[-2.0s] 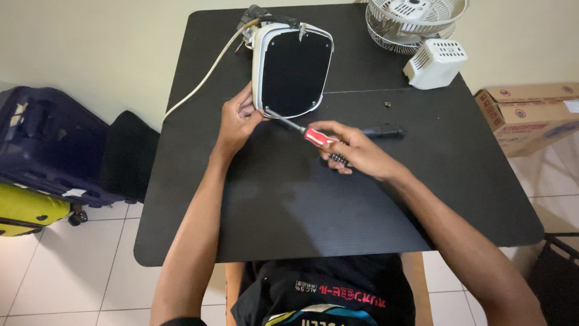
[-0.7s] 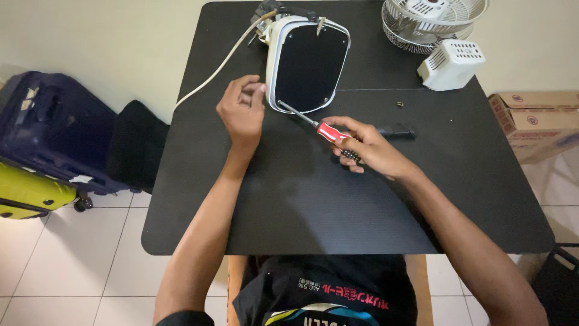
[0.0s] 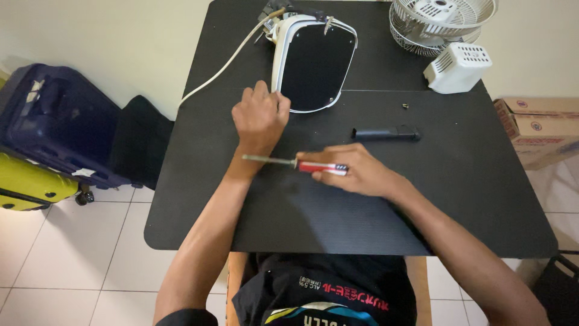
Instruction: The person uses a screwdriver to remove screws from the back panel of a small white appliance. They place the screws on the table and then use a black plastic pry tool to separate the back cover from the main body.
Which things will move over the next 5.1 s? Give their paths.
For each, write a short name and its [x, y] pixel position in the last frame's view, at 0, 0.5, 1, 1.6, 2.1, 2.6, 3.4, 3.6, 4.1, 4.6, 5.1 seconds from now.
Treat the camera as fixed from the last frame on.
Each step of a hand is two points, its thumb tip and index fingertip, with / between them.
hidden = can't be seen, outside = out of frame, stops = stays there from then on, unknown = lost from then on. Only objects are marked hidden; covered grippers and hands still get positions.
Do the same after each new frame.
screwdriver with stars-and-stripes handle: [304, 166] [311, 140] [337, 139] [331, 139] [334, 141] [337, 166] [352, 127] [365, 117] [352, 127] [337, 120] [328, 129]
left hand: [279, 93]/[272, 105] [279, 97]/[270, 104] [321, 129]/[316, 134] [320, 161]/[321, 154] [323, 170]/[316, 156] [339, 172]/[342, 157] [333, 147]/[328, 143] [337, 134]/[326, 140] [265, 69]/[270, 65] [266, 67]/[253, 58] [249, 69]/[256, 66]
right hand: [317, 178]/[303, 157] [321, 152]/[310, 131] [351, 151]/[340, 131] [332, 158]/[335, 138] [330, 158]/[339, 146] [331, 174]/[318, 160] [345, 140]/[349, 121] [358, 129]/[367, 118] [345, 140]/[352, 130] [344, 145]/[341, 116] [338, 150]/[335, 123]

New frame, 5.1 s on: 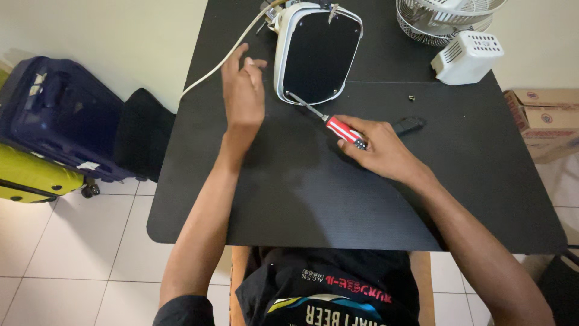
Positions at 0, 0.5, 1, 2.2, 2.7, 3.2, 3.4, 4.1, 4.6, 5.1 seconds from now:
left hand: [251, 60]/[258, 57] [282, 72]/[275, 60] [281, 79]/[279, 58] [288, 81]/[285, 67] [288, 82]/[284, 68] [288, 81]/[284, 67] [287, 83]/[283, 68] [289, 82]/[287, 69] stops
right hand: [342, 144]/[340, 117] [340, 146]/[337, 118] [341, 147]/[340, 119] [351, 121]/[340, 135] [344, 131]/[330, 134] [342, 138]/[341, 115] [346, 134]/[337, 119] [342, 131]/[322, 123] stops

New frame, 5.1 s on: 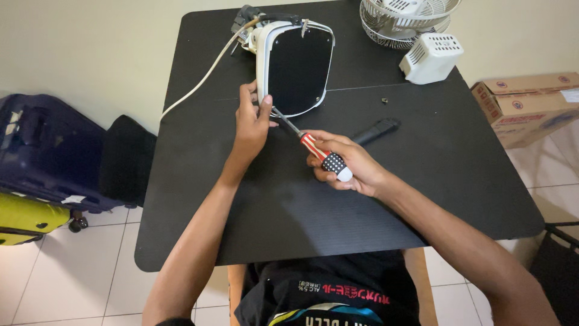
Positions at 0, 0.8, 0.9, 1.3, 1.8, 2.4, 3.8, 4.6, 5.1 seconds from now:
screwdriver with stars-and-stripes handle: [309, 142] [327, 135] [328, 135] [329, 129] [331, 112] stops
left hand: [270, 96]/[261, 83] [287, 104]/[269, 86] [286, 104]/[268, 87] stops
right hand: [322, 140]/[301, 133] [329, 134]/[312, 125] [328, 132]/[313, 122] [325, 138]/[324, 114] [351, 102]/[341, 91] [346, 115]/[351, 92] [349, 111]/[353, 109] [351, 108]/[352, 101] [351, 115]/[354, 98]

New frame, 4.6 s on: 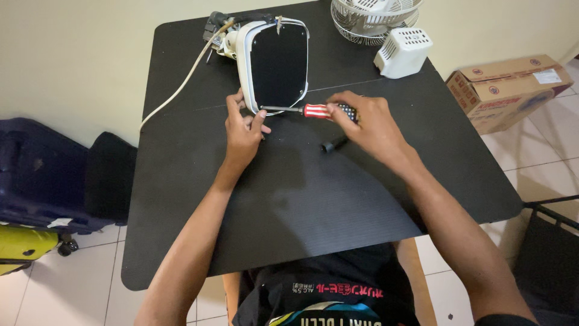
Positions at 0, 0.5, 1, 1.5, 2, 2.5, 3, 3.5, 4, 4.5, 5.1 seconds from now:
screwdriver with stars-and-stripes handle: [309, 110] [311, 110] [312, 106] [310, 108] [310, 112] [307, 111] [299, 115] [300, 116] [301, 118] [296, 119] [303, 116]
left hand: [264, 109]/[248, 91] [264, 110]/[248, 92] [264, 110]/[247, 92] [263, 110]/[246, 91] [264, 110]/[246, 91] [237, 104]/[247, 94] [213, 98]/[195, 80] [249, 104]/[230, 81] [249, 103]/[230, 87] stops
right hand: [331, 107]/[331, 99] [331, 113]/[333, 97] [331, 116]/[327, 89] [326, 113]/[329, 93] [329, 107]/[331, 100] [325, 122]/[320, 102] [317, 129]/[311, 113] [317, 129]/[313, 107] [321, 120]/[323, 113] [318, 132]/[307, 112] [322, 128]/[318, 110]

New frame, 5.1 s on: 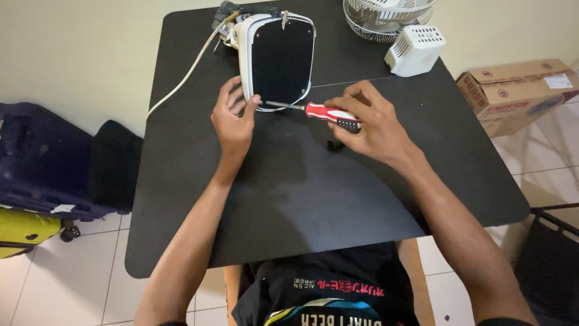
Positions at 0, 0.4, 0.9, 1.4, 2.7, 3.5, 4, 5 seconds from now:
right hand: [332, 124]/[329, 105] [327, 127]/[324, 107] [327, 124]/[330, 103] [330, 109]/[330, 109] [326, 122]/[326, 105] [325, 124]/[325, 104] [329, 118]/[331, 102] [322, 120]/[326, 92]

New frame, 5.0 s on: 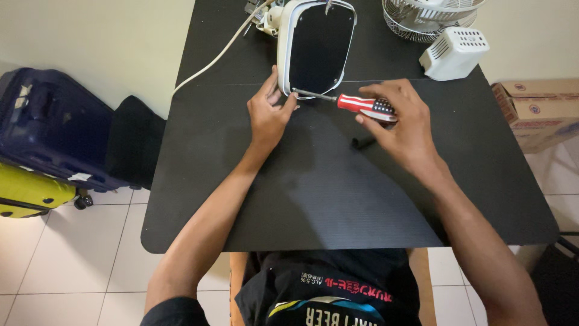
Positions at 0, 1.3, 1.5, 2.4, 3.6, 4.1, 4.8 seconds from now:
screwdriver with stars-and-stripes handle: [345, 101] [339, 101] [342, 99] [358, 99] [333, 143] [333, 143] [339, 146]
small metal screw: [294, 90] [294, 90] [294, 90] [296, 86] [340, 108] [344, 122] [401, 91]
right hand: [356, 116]/[365, 87] [354, 120]/[355, 100] [359, 115]/[362, 96] [375, 104]/[379, 94] [340, 149]/[345, 132] [348, 126]/[348, 114] [407, 87]/[407, 85]

